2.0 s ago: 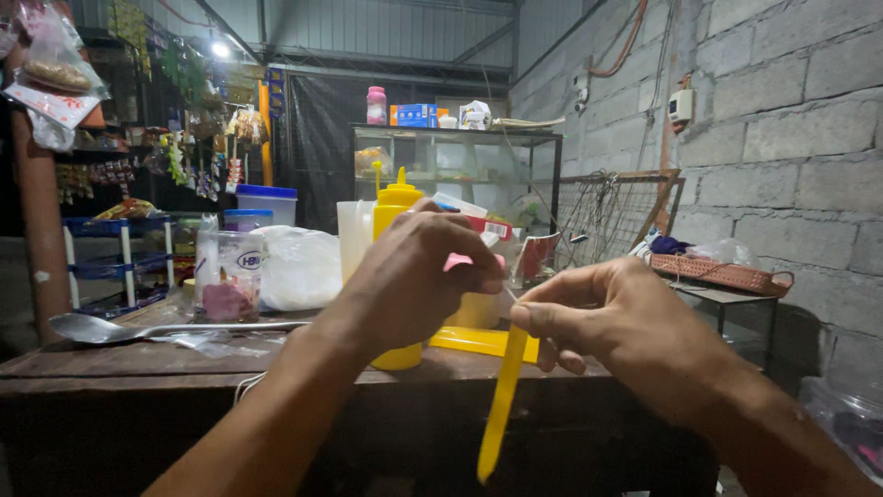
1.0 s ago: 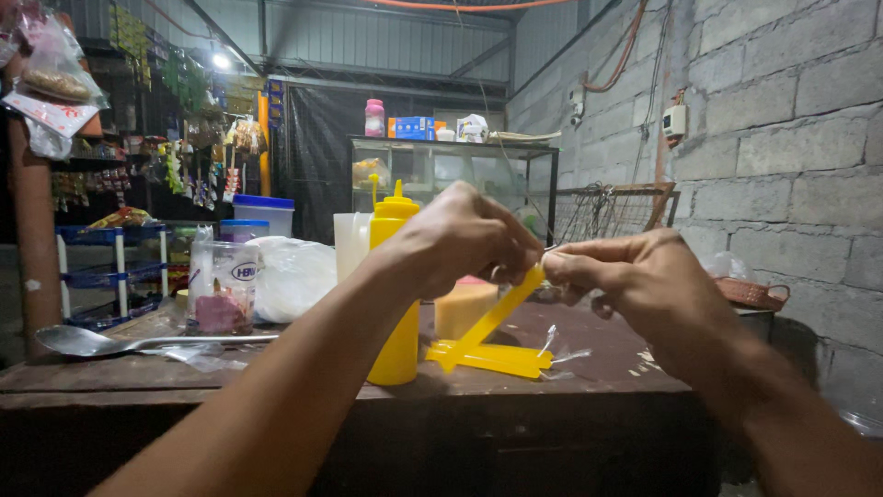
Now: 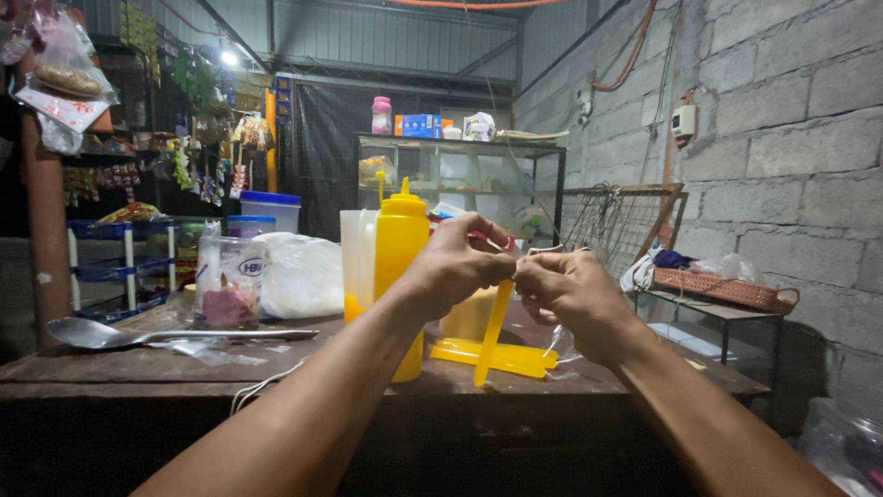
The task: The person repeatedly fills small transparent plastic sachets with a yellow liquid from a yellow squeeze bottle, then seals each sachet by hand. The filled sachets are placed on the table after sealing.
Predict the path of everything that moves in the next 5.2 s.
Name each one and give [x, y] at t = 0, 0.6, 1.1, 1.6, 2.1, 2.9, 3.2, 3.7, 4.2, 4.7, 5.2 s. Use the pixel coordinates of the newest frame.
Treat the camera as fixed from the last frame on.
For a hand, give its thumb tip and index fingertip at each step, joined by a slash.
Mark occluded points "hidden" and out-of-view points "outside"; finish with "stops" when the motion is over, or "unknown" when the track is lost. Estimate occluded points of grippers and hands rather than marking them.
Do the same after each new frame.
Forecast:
slim plastic sachet: [493, 331] [495, 332] [489, 328] [489, 328] [499, 333] [496, 332] [511, 334] [525, 332] [504, 311] [518, 328] [511, 320]
left hand: [516, 267]/[507, 247] [506, 267]/[489, 242] [502, 269]/[483, 246] [503, 270]/[488, 254] [508, 267]/[514, 258] [501, 260]/[507, 249] [504, 246]/[505, 247] [503, 253]/[496, 265] [503, 313]/[479, 315] [491, 254]/[491, 271] [501, 235]/[504, 258]
right hand: [512, 265]/[512, 288] [518, 268]/[508, 280] [509, 274]/[500, 274] [510, 276]/[496, 283] [523, 260]/[502, 280] [516, 260]/[501, 265] [511, 267]/[499, 272] [498, 284]/[499, 280] [494, 304]/[491, 301] [500, 281]/[498, 280] [515, 273]/[508, 270]

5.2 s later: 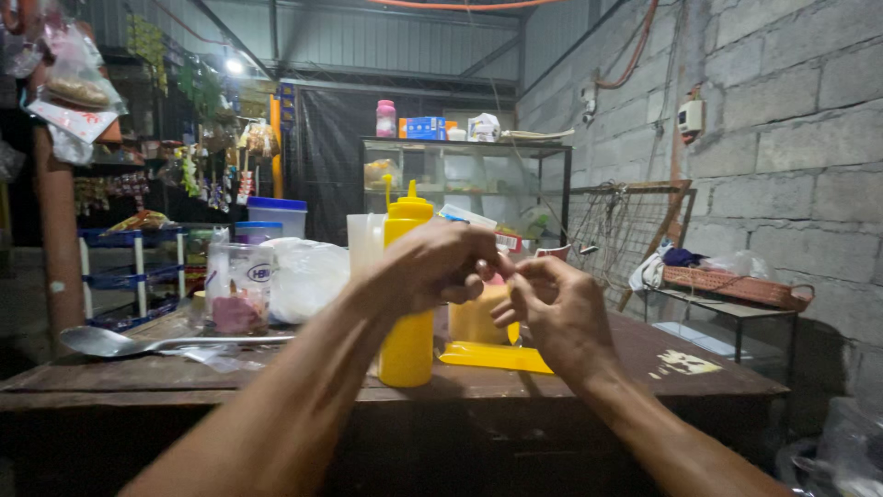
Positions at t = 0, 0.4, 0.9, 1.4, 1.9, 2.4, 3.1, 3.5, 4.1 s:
slim plastic sachet: [513, 327] [514, 335] [517, 328] [522, 339] [516, 363] [504, 368] [503, 374] hidden hidden
slim plastic sachet: hidden hidden hidden hidden hidden hidden [354, 257] [463, 249] [515, 254]
left hand: [501, 242]/[504, 264] [486, 212]/[486, 206] [489, 219]/[487, 219] [444, 234]/[451, 238] [320, 335]/[325, 326] [376, 359]/[380, 355] [345, 219]/[354, 217] [458, 230]/[467, 224] [499, 250]/[500, 249]
right hand: [516, 279]/[509, 276] [528, 283]/[520, 283] [532, 275]/[525, 276] [574, 296]/[573, 297] [577, 350]/[570, 355] [569, 369]/[568, 345] [521, 299]/[512, 286] [487, 192]/[466, 204] [529, 191]/[526, 188]

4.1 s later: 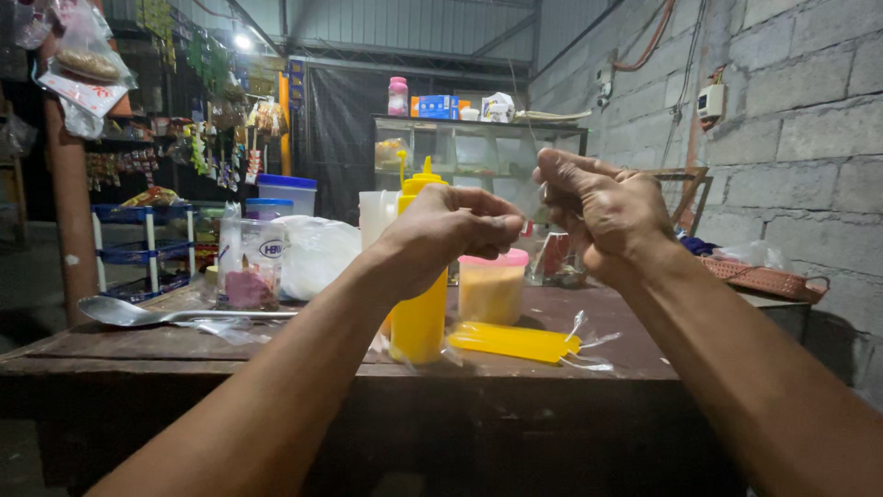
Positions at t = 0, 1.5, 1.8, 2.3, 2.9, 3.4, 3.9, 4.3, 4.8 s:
yellow squeeze bottle: [419, 293] [419, 293] [428, 269] [432, 261] [454, 243] [481, 250] [487, 249] [471, 237] [479, 210]
slim plastic sachet: [533, 228] [555, 330] [556, 338] [545, 350] [537, 363] [572, 359] [608, 361] [602, 360] [603, 367]
left hand: [517, 222]/[518, 222] [426, 229]/[340, 209] [458, 247]/[388, 217] [468, 233]/[391, 193] [466, 243]/[426, 192] [501, 262]/[509, 168] [483, 267]/[541, 197] [463, 265]/[536, 206] [472, 249]/[554, 216]
right hand: [549, 163]/[546, 161] [615, 209]/[600, 208] [581, 234]/[567, 234] [568, 249]/[560, 247] [566, 265]/[554, 258] [591, 260]/[589, 250] [613, 255]/[608, 243] [600, 260]/[591, 254] [594, 267]/[575, 274]

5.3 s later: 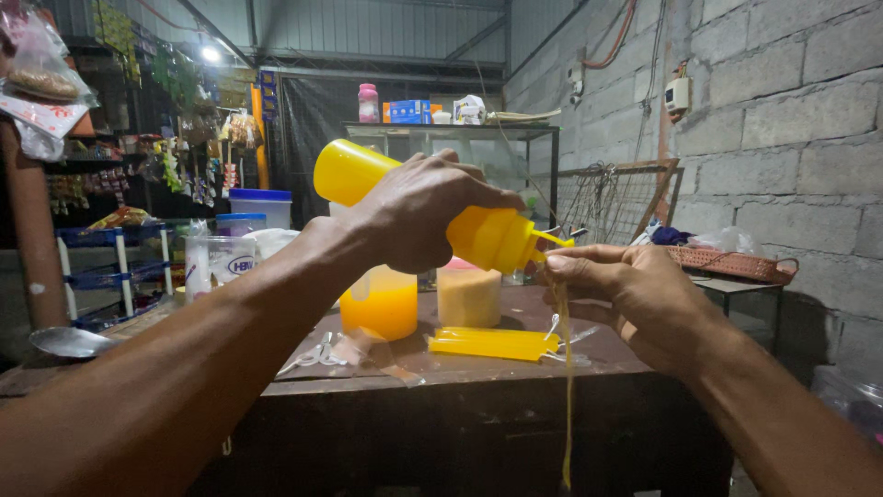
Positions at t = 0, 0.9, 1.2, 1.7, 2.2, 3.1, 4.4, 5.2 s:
yellow squeeze bottle: [425, 207] [421, 200] [422, 198] [420, 198] [420, 197] [418, 199] [416, 200] [420, 233]
slim plastic sachet: [568, 376] [557, 389] [556, 391] [552, 390] [552, 387] [548, 383] [549, 381] [532, 323]
left hand: [447, 240]/[519, 207] [448, 232]/[518, 205] [446, 232]/[516, 203] [446, 227]/[518, 199] [442, 227]/[516, 197] [441, 227]/[514, 202] [438, 226]/[510, 201] [437, 243]/[455, 154]
right hand: [563, 265]/[546, 264] [561, 266]/[547, 260] [559, 263]/[545, 259] [560, 263]/[545, 257] [560, 263]/[544, 257] [558, 264]/[544, 255] [554, 260]/[540, 253] [547, 172]/[529, 170]

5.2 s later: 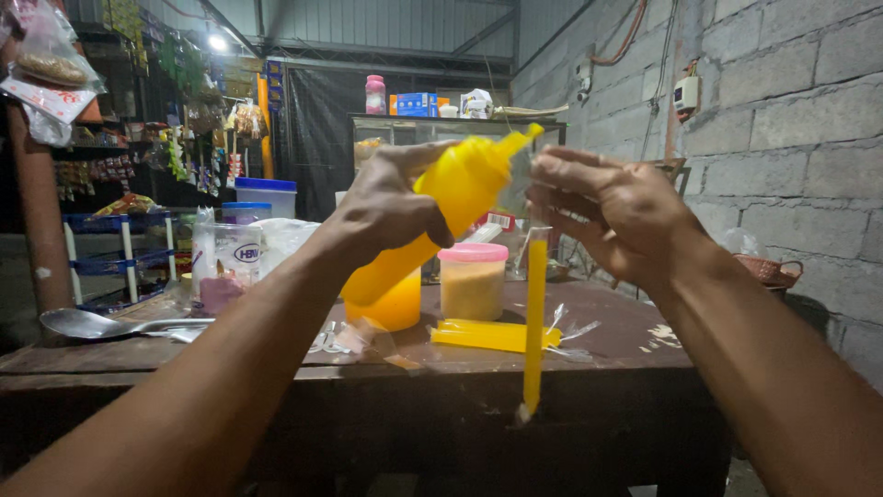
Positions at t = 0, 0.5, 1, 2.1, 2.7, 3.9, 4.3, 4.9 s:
yellow squeeze bottle: [428, 221] [408, 268] [401, 271] [394, 222] stops
slim plastic sachet: [535, 315] [500, 316] [510, 347] [513, 346] [518, 333] [501, 323] [504, 314] [526, 344]
left hand: [443, 232]/[464, 144] [428, 247]/[419, 208] [422, 238]/[395, 223] [533, 195]/[527, 211] [555, 281]/[508, 254] [535, 262]/[511, 260] [502, 257]/[494, 265] [498, 202]/[521, 225]
right hand: [557, 164]/[538, 161] [517, 184]/[512, 177] [543, 215]/[526, 205] [544, 243]/[504, 268] [543, 223]/[516, 238] [541, 208]/[508, 228] [555, 216]/[525, 226] [521, 254]/[503, 279]

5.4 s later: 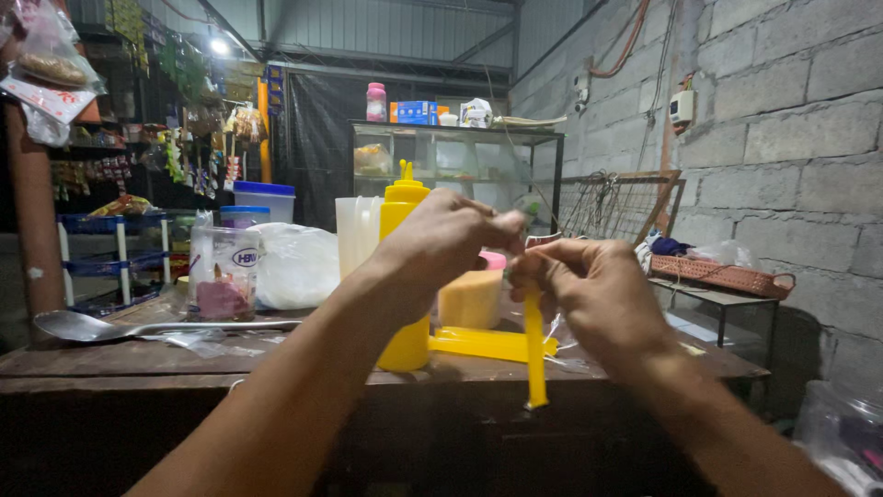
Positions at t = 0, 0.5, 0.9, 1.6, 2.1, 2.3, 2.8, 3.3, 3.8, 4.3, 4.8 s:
slim plastic sachet: [534, 341] [527, 343] [531, 340] [510, 343] [480, 364] [514, 318] [544, 324] [493, 307] [483, 322] [503, 320] [500, 320]
left hand: [516, 221]/[517, 255] [520, 225]/[523, 259] [514, 261]/[509, 273] [525, 207]/[538, 236] [494, 237]/[505, 231] [488, 235]/[500, 233] [521, 247]/[535, 239] [527, 251]/[531, 244] [517, 256]/[508, 242] [504, 255]/[486, 228] [513, 262]/[490, 238]
right hand: [530, 264]/[514, 278] [536, 262]/[518, 276] [536, 258]/[520, 271] [525, 264]/[507, 272] [521, 277]/[514, 286] [533, 252]/[532, 256] [569, 238]/[545, 242] [535, 252]/[527, 253] [517, 263]/[504, 274] [523, 258]/[513, 265] [525, 261]/[508, 266]

